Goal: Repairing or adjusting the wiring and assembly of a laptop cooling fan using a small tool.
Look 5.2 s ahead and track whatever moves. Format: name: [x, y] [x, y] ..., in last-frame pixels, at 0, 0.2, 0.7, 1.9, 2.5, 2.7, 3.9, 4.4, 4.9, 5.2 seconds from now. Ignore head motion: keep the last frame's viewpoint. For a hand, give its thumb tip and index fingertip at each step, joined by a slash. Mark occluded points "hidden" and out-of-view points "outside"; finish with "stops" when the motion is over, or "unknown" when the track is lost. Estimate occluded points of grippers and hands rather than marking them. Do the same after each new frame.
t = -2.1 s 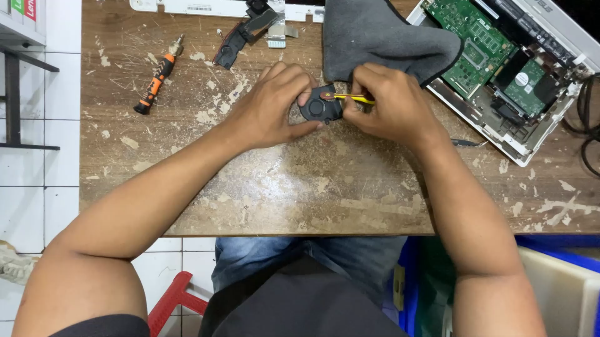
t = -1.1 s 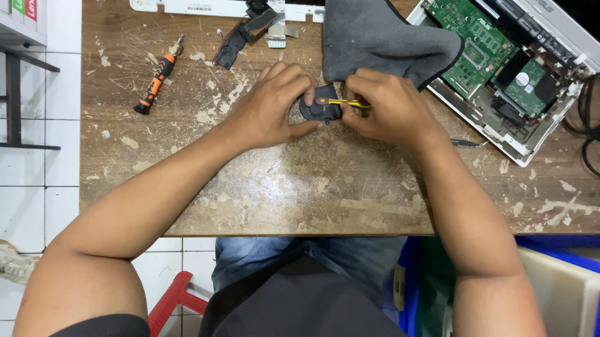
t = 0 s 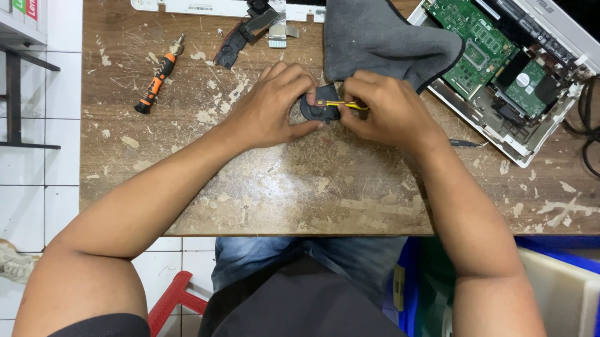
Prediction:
small yellow-handled brush: [345, 104] [342, 110] [339, 106] [343, 106] [340, 111] [344, 102] [341, 94] [343, 93] [327, 115] [341, 114]
left hand: [319, 129]/[308, 105] [319, 130]/[308, 105] [321, 129]/[309, 103] [313, 124]/[310, 102] [316, 125]/[314, 101] [315, 125]/[316, 99] [315, 125]/[321, 78] [315, 125]/[321, 79] [315, 126]/[321, 81] [314, 126]/[321, 89]
right hand: [346, 108]/[354, 108] [342, 112]/[351, 115] [338, 109]/[346, 113] [338, 111]/[348, 110] [339, 119]/[345, 117] [341, 108]/[350, 107] [342, 98]/[349, 101] [342, 97]/[349, 99] [328, 119]/[332, 121] [342, 120]/[345, 121]

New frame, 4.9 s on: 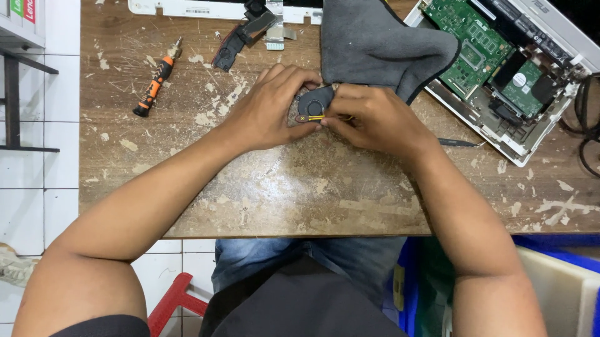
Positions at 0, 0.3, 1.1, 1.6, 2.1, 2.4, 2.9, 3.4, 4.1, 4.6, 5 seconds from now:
small yellow-handled brush: [324, 117] [339, 115] [344, 117] [330, 115] [346, 100] [340, 104] [337, 116] [342, 117] [342, 106] [337, 116] [334, 105]
right hand: [325, 121]/[329, 123] [339, 121]/[342, 122] [345, 129]/[354, 121] [328, 118]/[339, 123] [344, 102]/[356, 107] [336, 109]/[347, 111] [334, 120]/[335, 121] [341, 119]/[345, 121] [342, 109]/[348, 110] [334, 119]/[343, 122] [334, 108]/[337, 108]

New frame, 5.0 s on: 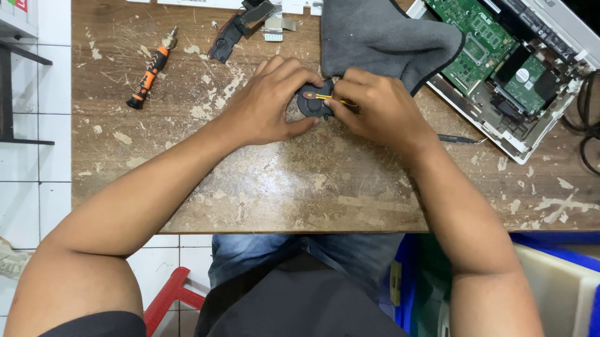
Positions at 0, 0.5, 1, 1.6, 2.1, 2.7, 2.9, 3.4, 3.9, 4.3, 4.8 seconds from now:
black laptop cooling fan: [316, 98] [317, 99] [315, 99] [317, 100] [316, 102] [311, 110] [311, 111] [314, 109] [309, 109] stops
small yellow-handled brush: [334, 98] [343, 109] [331, 100] [345, 107] [333, 98] [343, 95] [343, 103] [360, 89] [361, 96] [350, 101] [350, 100]
left hand: [317, 126]/[319, 86] [316, 126]/[319, 86] [317, 126]/[319, 86] [316, 126]/[319, 87] [316, 129]/[318, 87] [306, 135]/[324, 87] [306, 134]/[323, 86] [308, 135]/[323, 87] [304, 134]/[323, 87] [309, 129]/[324, 90] [309, 129]/[323, 92]
right hand: [334, 101]/[337, 102] [341, 114]/[343, 116] [331, 104]/[333, 103] [344, 111]/[345, 113] [332, 102]/[339, 100] [344, 97]/[350, 100] [346, 106]/[349, 111] [362, 89]/[372, 94] [367, 99]/[375, 102] [351, 103]/[359, 108] [351, 102]/[354, 109]

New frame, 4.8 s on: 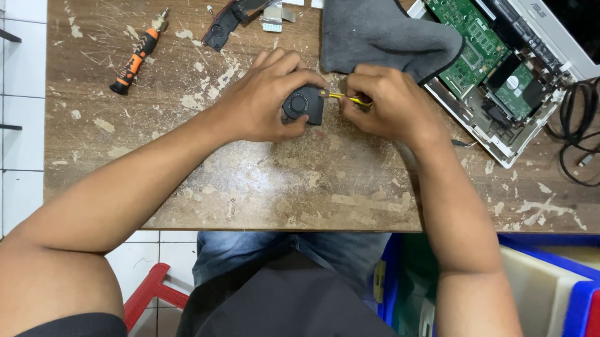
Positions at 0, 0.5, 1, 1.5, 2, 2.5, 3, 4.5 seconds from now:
small yellow-handled brush: [349, 97] [347, 98] [345, 107] [345, 105] [345, 115] [346, 112] [344, 124] [343, 122]
right hand: [349, 100]/[352, 107] [348, 98]/[349, 107] [347, 111]/[350, 116] [346, 109]/[349, 115] [348, 118]/[352, 126] [348, 114]/[354, 124] [348, 126]/[353, 134] [346, 125]/[356, 130]

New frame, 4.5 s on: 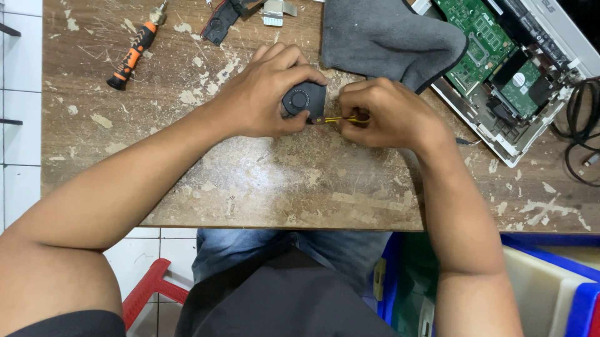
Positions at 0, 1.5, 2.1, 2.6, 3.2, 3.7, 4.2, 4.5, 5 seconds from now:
small yellow-handled brush: [344, 119] [347, 91] [349, 90] [352, 89] [359, 90] [351, 97] [353, 100] [351, 94] [355, 91]
right hand: [347, 122]/[358, 127] [348, 92]/[355, 97] [347, 93]/[356, 95] [351, 91]/[362, 92] [366, 93]/[370, 96] [351, 99]/[358, 101] [355, 104]/[356, 102] [351, 96]/[354, 94] [356, 96]/[360, 94]

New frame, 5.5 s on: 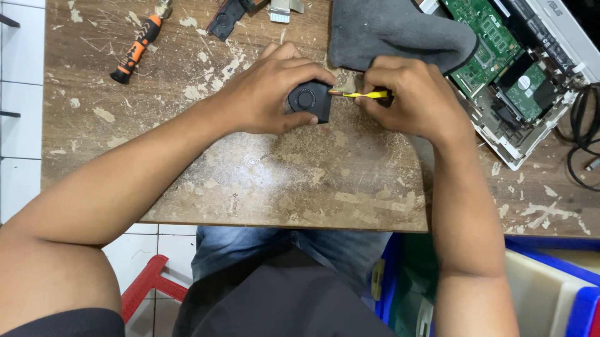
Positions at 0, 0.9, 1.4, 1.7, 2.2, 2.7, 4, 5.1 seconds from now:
left hand: [311, 128]/[331, 83] [313, 127]/[331, 78] [314, 121]/[330, 72] [315, 118]/[329, 66] [311, 123]/[329, 74] [311, 128]/[332, 81] stops
right hand: [365, 99]/[367, 98] [356, 97]/[356, 89] stops

